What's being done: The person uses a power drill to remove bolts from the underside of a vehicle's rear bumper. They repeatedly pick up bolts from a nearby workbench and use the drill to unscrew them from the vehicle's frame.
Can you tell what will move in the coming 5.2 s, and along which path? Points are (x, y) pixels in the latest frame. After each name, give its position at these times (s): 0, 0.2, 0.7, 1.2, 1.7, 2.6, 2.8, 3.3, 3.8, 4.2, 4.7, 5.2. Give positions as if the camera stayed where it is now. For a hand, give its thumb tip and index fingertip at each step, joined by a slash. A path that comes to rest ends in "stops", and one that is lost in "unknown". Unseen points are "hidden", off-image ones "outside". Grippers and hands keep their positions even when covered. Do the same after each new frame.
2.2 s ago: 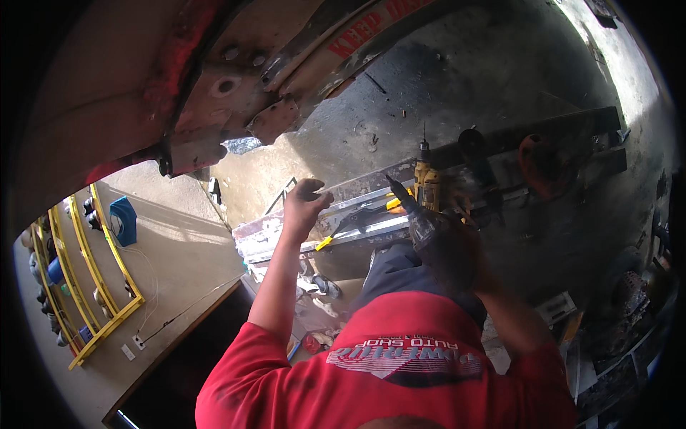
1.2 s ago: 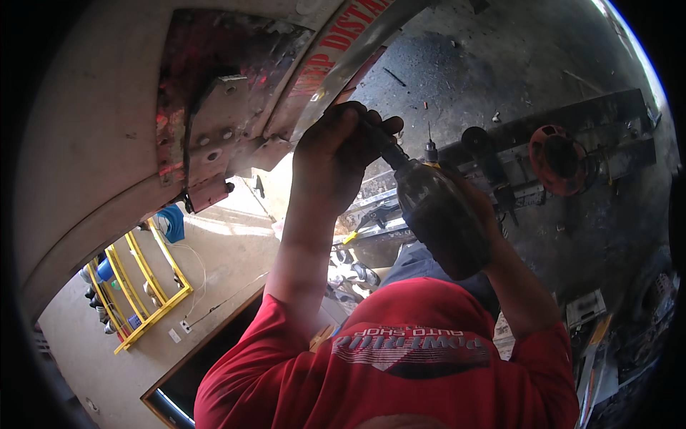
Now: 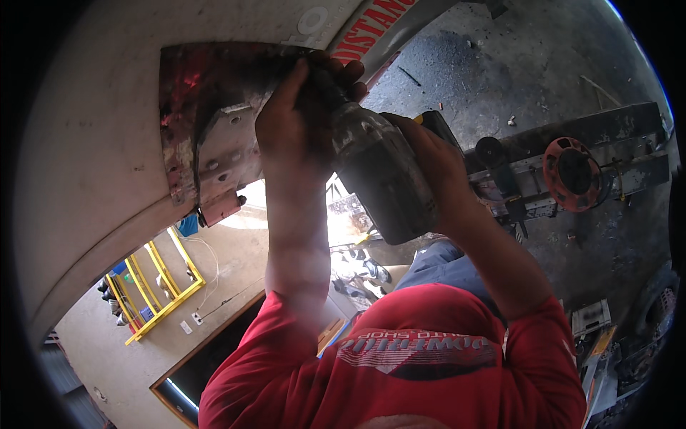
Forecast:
grey cordless impact driver: (377, 169) (383, 170) (379, 176) (377, 176) (372, 167) (374, 156) (380, 160) (391, 153) (454, 239) (438, 258) (446, 270) (444, 276)
left hand: (294, 65)/(319, 59) (293, 64)/(322, 60) (335, 70)/(335, 55) (343, 67)/(334, 53) (338, 61)/(334, 53) (327, 69)/(334, 54) (330, 75)/(345, 64) (307, 56)/(338, 54) (372, 176)/(395, 167) (361, 202)/(377, 196) (324, 234)/(349, 213) (373, 221)/(370, 219)
right hand: (376, 187)/(383, 120) (375, 194)/(380, 123) (372, 195)/(377, 127) (373, 193)/(377, 127) (367, 185)/(373, 118) (375, 168)/(376, 107) (380, 172)/(385, 111) (389, 154)/(386, 117) (434, 228)/(431, 210) (436, 242)/(428, 227) (430, 274)/(432, 260) (429, 278)/(433, 265)

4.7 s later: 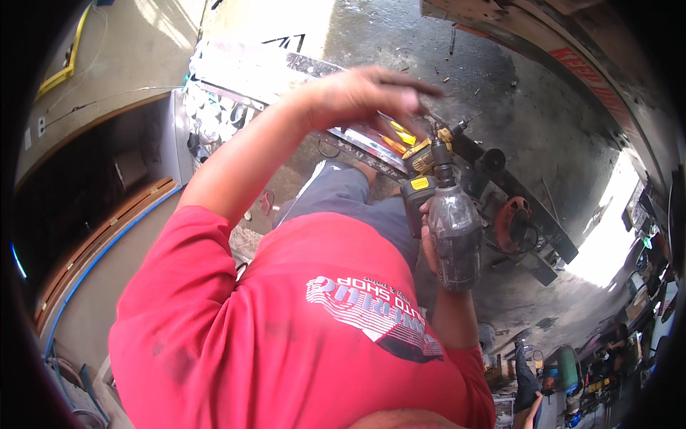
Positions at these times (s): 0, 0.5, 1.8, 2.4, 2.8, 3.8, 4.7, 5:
grey cordless impact driver: (452, 227) (444, 231) (487, 253) (499, 253) (517, 130) (519, 115) (505, 124) (504, 112)
left hand: (415, 98)/(426, 100) (320, 104)/(316, 99) (514, 22)/(531, 42) (554, 2)/(557, 20) unknown
right hand: (434, 221)/(435, 206) (418, 220)/(426, 210) (492, 209)/(478, 173) (533, 193)/(503, 167) (465, 132)/(551, 89) (489, 95)/(530, 61) (522, 103)/(513, 63) (522, 88)/(508, 55)

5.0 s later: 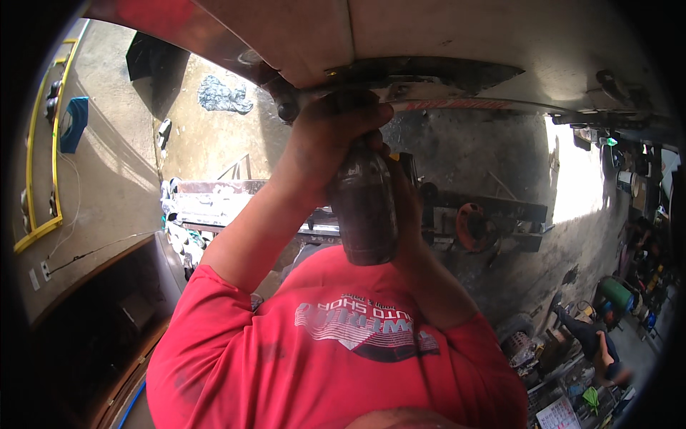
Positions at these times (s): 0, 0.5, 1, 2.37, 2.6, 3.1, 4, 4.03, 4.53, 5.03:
grey cordless impact driver: (363, 202) (366, 189) (368, 181) (402, 286) (404, 289) (370, 281) (457, 261) (460, 261) (486, 242) (479, 191)
left hand: (383, 109)/(382, 106) (385, 97)/(381, 93) (353, 81)/(368, 84) (283, 226)/(279, 223) (287, 209)/(282, 205) (285, 209)/(278, 206) (452, 165)/(451, 171) (457, 165)/(455, 170) (489, 142)/(486, 148) (494, 86)/(496, 98)
right hand: (376, 174)/(366, 152) (371, 166)/(368, 144) (349, 193)/(375, 144) (391, 278)/(393, 260) (389, 283)/(392, 267) (368, 284)/(370, 259) (453, 249)/(449, 229) (450, 255)/(454, 230) (483, 240)/(480, 217) (466, 193)/(486, 166)

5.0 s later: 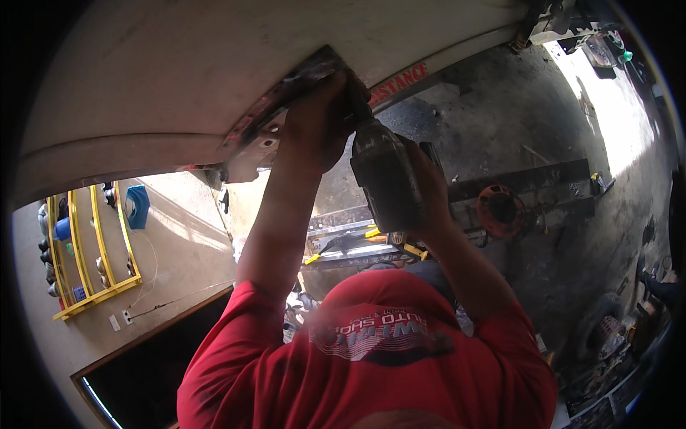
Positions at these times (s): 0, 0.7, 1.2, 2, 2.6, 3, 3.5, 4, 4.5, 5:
grey cordless impact driver: (384, 174) (376, 155) (378, 153) (379, 157) (378, 158) (375, 157) (371, 146) (378, 144) (410, 219) (438, 219)
left hand: (334, 76)/(350, 82) (332, 61)/(347, 67) (330, 61)/(346, 67) (359, 64)/(358, 60) (361, 64)/(360, 63) (360, 65)/(359, 65) (357, 64)/(361, 66) (330, 64)/(352, 64) (346, 124)/(371, 125) (290, 88)/(293, 93)
right hand: (379, 181)/(385, 146) (370, 167)/(379, 121) (369, 168)/(378, 120) (370, 164)/(374, 129) (364, 162)/(375, 128) (363, 160)/(375, 126) (363, 153)/(371, 117) (372, 152)/(379, 113) (401, 210)/(405, 184) (423, 220)/(420, 200)

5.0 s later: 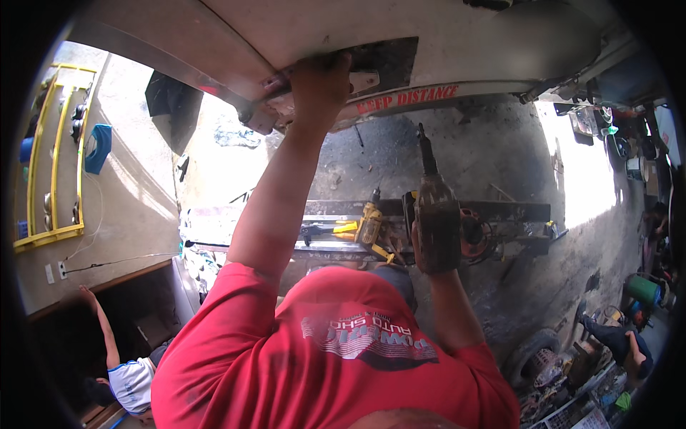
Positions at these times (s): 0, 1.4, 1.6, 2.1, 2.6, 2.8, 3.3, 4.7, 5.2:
grey cordless impact driver: (436, 217) (375, 279) (368, 276) (313, 278) (260, 278) (294, 276) (351, 232) (317, 189) (322, 192)
left hand: (350, 57)/(345, 64) (279, 233)/(280, 231) (283, 234)/(280, 232) (283, 235)/(281, 232) (276, 231)/(273, 230) (285, 221)/(286, 221) (315, 159)/(328, 163) (297, 117)/(310, 118) (299, 118)/(311, 118)
right hand: (423, 215)/(423, 197) (363, 277)/(366, 261) (357, 275)/(364, 257) (311, 279)/(309, 254) (278, 266)/(269, 249) (306, 266)/(297, 244) (341, 241)/(353, 211) (308, 195)/(322, 165) (311, 195)/(321, 168)

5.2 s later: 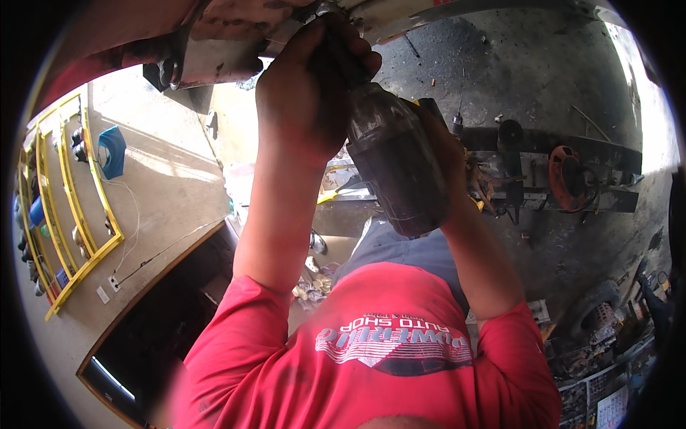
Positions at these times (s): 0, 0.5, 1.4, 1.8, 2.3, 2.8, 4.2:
grey cordless impact driver: (393, 159) (398, 152) (380, 161) (378, 160) (378, 159) (373, 145) (378, 137)
left hand: (313, 26)/(339, 20) (317, 26)/(340, 15) (370, 45)/(373, 38) (372, 43)/(375, 37) (372, 41)/(373, 35) (362, 29)/(361, 29) (308, 29)/(338, 23)
right hand: (372, 162)/(382, 108) (375, 157)/(378, 110) (367, 158)/(376, 107) (366, 154)/(376, 104) (366, 157)/(375, 104) (360, 146)/(372, 93) (380, 146)/(392, 86)

